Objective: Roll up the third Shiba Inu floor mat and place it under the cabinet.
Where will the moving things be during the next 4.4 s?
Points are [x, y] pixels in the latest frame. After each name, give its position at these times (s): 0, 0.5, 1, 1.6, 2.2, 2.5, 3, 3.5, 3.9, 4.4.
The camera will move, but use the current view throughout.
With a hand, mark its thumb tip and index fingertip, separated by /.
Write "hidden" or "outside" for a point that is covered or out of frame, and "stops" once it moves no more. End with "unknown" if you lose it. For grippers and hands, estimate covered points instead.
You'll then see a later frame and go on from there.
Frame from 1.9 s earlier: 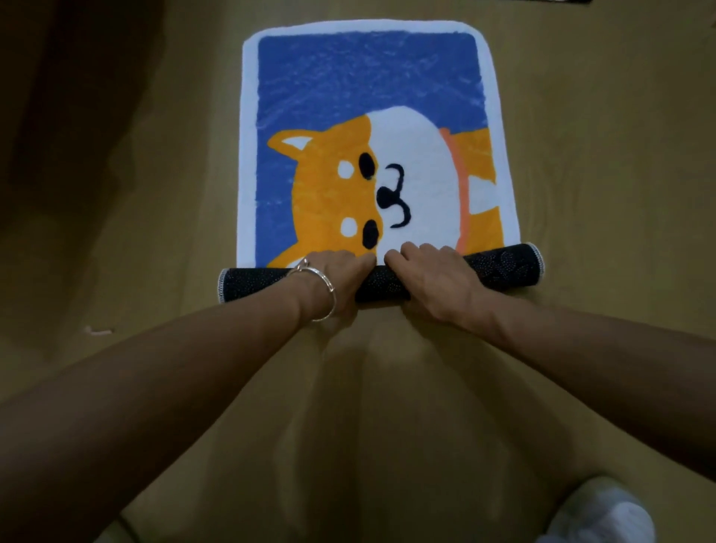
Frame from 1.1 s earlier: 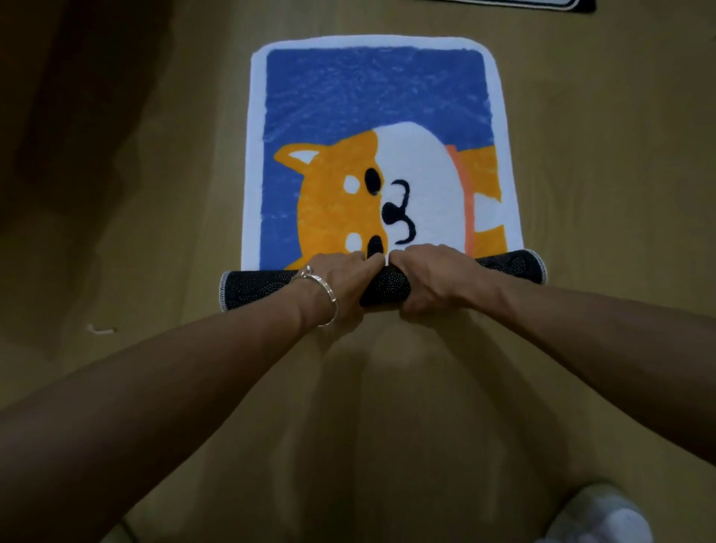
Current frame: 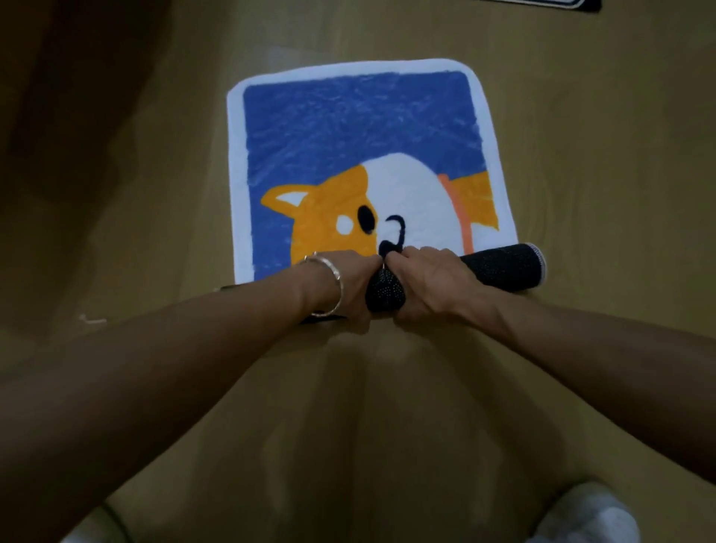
Shiba Inu floor mat: [373, 198] [372, 194] [373, 202] [377, 206] [378, 219] [375, 233] stops
left hand: [369, 323]/[376, 276] [360, 299]/[372, 247] [364, 299]/[369, 242] [362, 291]/[369, 241] [356, 309]/[367, 255] [368, 320]/[370, 280] [362, 310]/[368, 262] [362, 295]/[364, 245] [364, 286]/[368, 222] [364, 282]/[370, 216]
right hand: [396, 309]/[393, 272] [393, 295]/[391, 259] [394, 298]/[385, 257] [387, 294]/[387, 257] [392, 297]/[389, 261] [394, 309]/[391, 264] [392, 306]/[386, 250] [394, 290]/[387, 230] [384, 283]/[384, 234] [388, 271]/[387, 234]

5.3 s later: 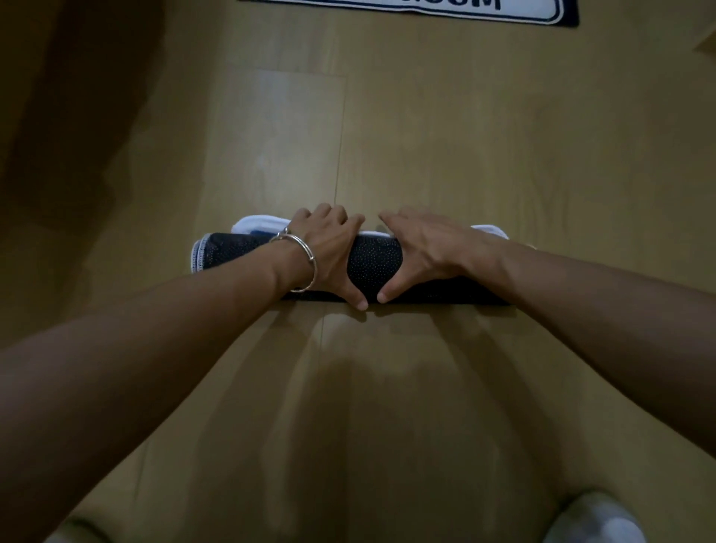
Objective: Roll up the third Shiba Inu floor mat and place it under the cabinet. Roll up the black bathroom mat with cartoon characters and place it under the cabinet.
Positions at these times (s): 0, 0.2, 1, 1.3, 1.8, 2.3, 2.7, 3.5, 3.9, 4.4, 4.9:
Shiba Inu floor mat: [367, 264] [367, 269] [360, 242] [322, 107] outside outside outside outside outside outside outside
left hand: [366, 308]/[361, 220] [368, 309]/[352, 242] [371, 268]/[352, 214] [363, 128]/[321, 120] outside outside outside outside outside outside [337, 333]/[349, 326]
right hand: [378, 298]/[382, 230] [377, 301]/[384, 247] [380, 262]/[379, 198] [384, 122]/[419, 43] [417, 31]/[361, 100] outside outside outside outside outside [335, 331]/[340, 312]

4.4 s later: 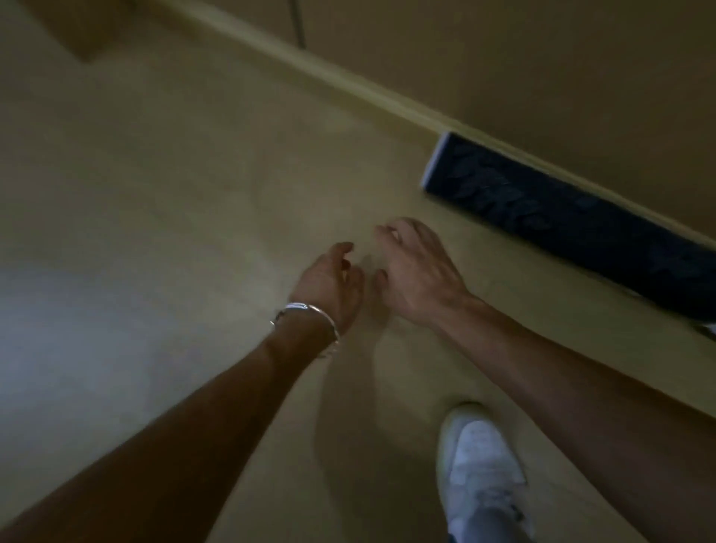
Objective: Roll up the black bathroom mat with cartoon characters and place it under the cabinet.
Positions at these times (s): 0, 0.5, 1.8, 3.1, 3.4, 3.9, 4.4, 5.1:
left hand: [351, 263]/[347, 240] outside unknown
right hand: [373, 267]/[373, 230] outside unknown

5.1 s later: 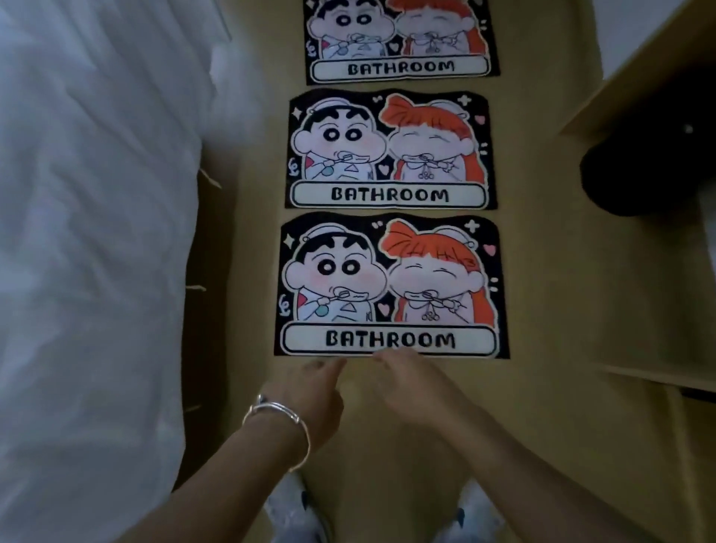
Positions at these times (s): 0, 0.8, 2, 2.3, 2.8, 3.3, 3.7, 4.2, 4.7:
black cartoon bathroom mat: [390, 286] [390, 279] [407, 287] [412, 289] [417, 291] [422, 304] [432, 317] [431, 325] [429, 329]
left hand: [341, 375]/[352, 338] [293, 336]/[281, 328] [368, 377]/[351, 384] [363, 380]/[387, 349] [369, 380]/[382, 364] [405, 399]/[404, 389] [413, 401]/[410, 395] [421, 406]/[418, 402] [417, 417]/[416, 411]
right hand: [374, 376]/[370, 352] [363, 354]/[359, 359] [412, 332]/[420, 323] [425, 336]/[433, 329] [387, 385]/[394, 365] [414, 403]/[408, 395] [432, 411]/[430, 404] [420, 421]/[416, 403] [424, 422]/[422, 416]

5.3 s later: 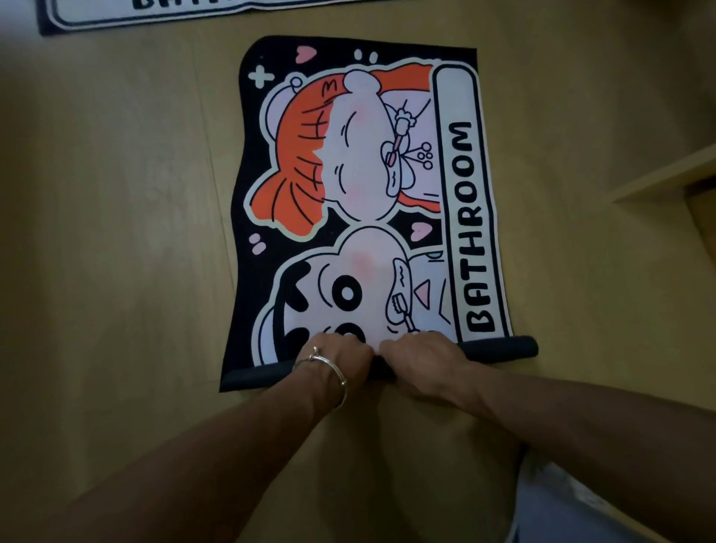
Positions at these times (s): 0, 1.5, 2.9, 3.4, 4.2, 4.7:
black cartoon bathroom mat: [365, 218] [362, 204] [356, 203] [358, 208] [350, 211] [350, 212]
left hand: [360, 355]/[359, 347] [356, 321]/[365, 302] [358, 315]/[363, 295] [362, 307]/[366, 281] [349, 302]/[347, 281] [350, 307]/[356, 274]
right hand: [391, 366]/[384, 356] [384, 338]/[374, 314] [383, 328]/[371, 300] [386, 330]/[372, 302] [372, 317]/[360, 286] [372, 322]/[361, 293]

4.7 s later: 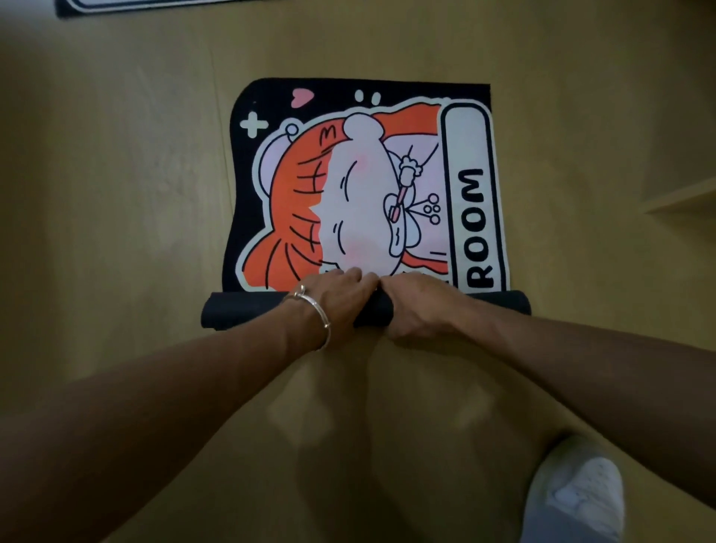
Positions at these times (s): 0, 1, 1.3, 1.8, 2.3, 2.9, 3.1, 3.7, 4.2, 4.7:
black cartoon bathroom mat: [365, 213] [368, 221] [369, 223] [357, 231] [360, 237] [350, 242] [346, 242] [340, 255] [340, 253] [331, 255]
left hand: [360, 313]/[368, 278] [356, 301]/[367, 262] [354, 294]/[363, 261] [350, 302]/[357, 266] [350, 287]/[359, 252] [346, 282]/[353, 246] [351, 280]/[351, 248] [346, 281]/[344, 250] [345, 277]/[341, 236] [344, 263]/[341, 227]
right hand: [383, 329]/[372, 298] [381, 317]/[372, 280] [380, 315]/[373, 283] [369, 306]/[364, 268] [375, 311]/[366, 269] [370, 303]/[361, 264] [367, 296]/[357, 256] [359, 309]/[351, 269] [363, 281]/[354, 235] [355, 286]/[349, 241]

